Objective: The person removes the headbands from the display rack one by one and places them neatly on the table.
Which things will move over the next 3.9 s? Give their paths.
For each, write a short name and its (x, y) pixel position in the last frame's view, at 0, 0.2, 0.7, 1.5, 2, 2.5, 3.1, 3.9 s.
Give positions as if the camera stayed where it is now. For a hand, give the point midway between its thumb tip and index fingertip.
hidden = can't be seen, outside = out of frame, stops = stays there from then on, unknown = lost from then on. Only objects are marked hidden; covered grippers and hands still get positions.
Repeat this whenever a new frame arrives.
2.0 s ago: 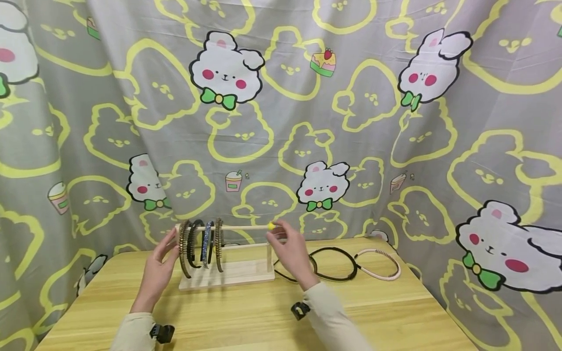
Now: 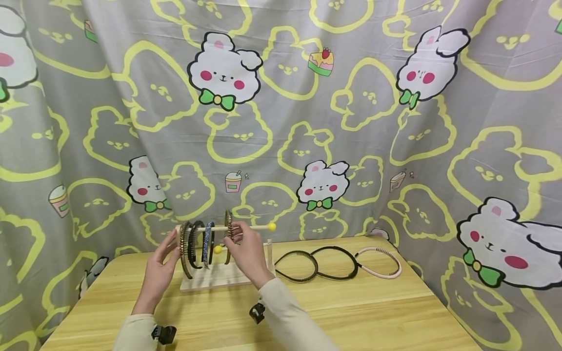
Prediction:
brown toothed headband: (228, 236) (233, 232) (246, 217) (298, 222) (341, 242) (369, 258) (388, 275) (394, 290)
right hand: (225, 232) (232, 228) (252, 217) (312, 226) (361, 245) (397, 261) (418, 283) (425, 297)

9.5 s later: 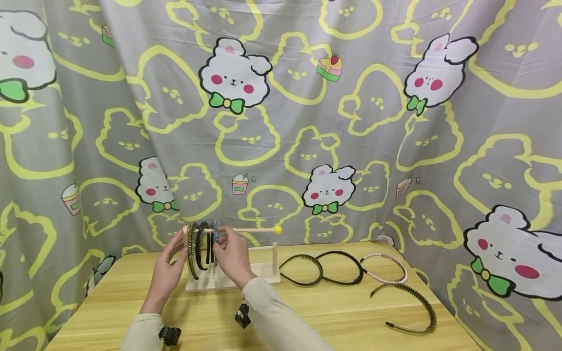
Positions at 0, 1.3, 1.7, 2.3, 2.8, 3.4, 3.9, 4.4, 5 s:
blue patterned headband: (215, 241) (252, 225) (265, 224) (284, 225) (302, 227) (331, 242) (344, 269) (349, 292) (350, 302)
right hand: (213, 239) (263, 222) (280, 222) (301, 225) (322, 230) (355, 247) (370, 276) (377, 299) (378, 307)

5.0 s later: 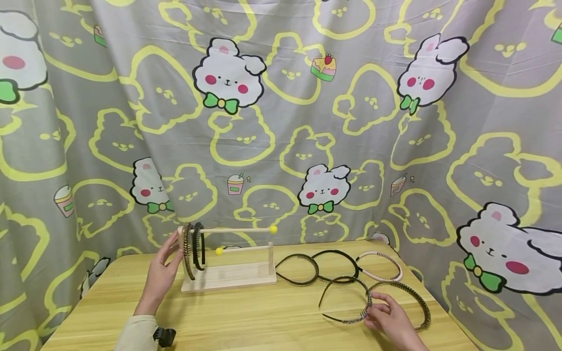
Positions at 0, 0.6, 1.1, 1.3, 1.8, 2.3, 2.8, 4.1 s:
right hand: (373, 305) (369, 310) (369, 312) (369, 313) (363, 308) (335, 294) (296, 277) (200, 247)

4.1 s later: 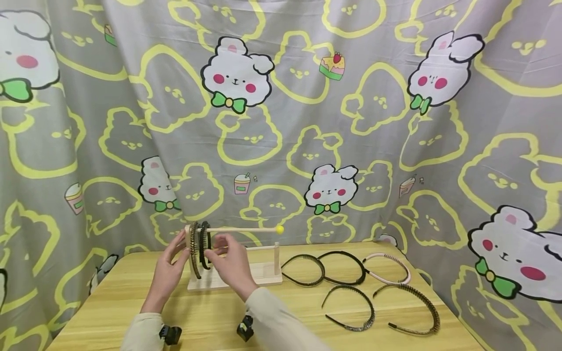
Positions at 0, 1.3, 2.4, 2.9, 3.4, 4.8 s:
black toothed headband: (205, 245) (216, 243) (264, 235) (278, 234) (288, 239) (306, 263)
right hand: (207, 247) (208, 241) (266, 232) (286, 230) (299, 237) (328, 269)

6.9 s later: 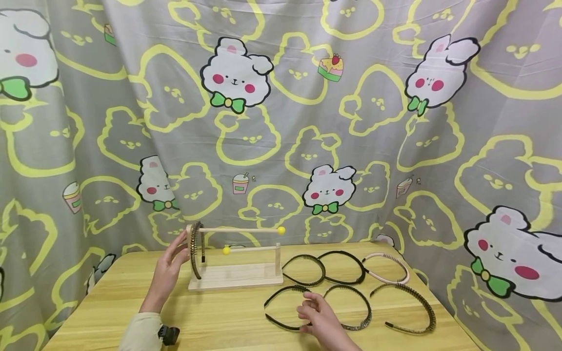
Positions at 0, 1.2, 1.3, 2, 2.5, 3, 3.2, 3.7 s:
brown and gold toothed headband: (195, 250) (195, 250) (196, 250) (204, 248) (220, 238) (244, 234) (255, 233) (276, 231)
right hand: (300, 302) (197, 244) (194, 245) (200, 243) (223, 236) (253, 237) (264, 238) (288, 238)

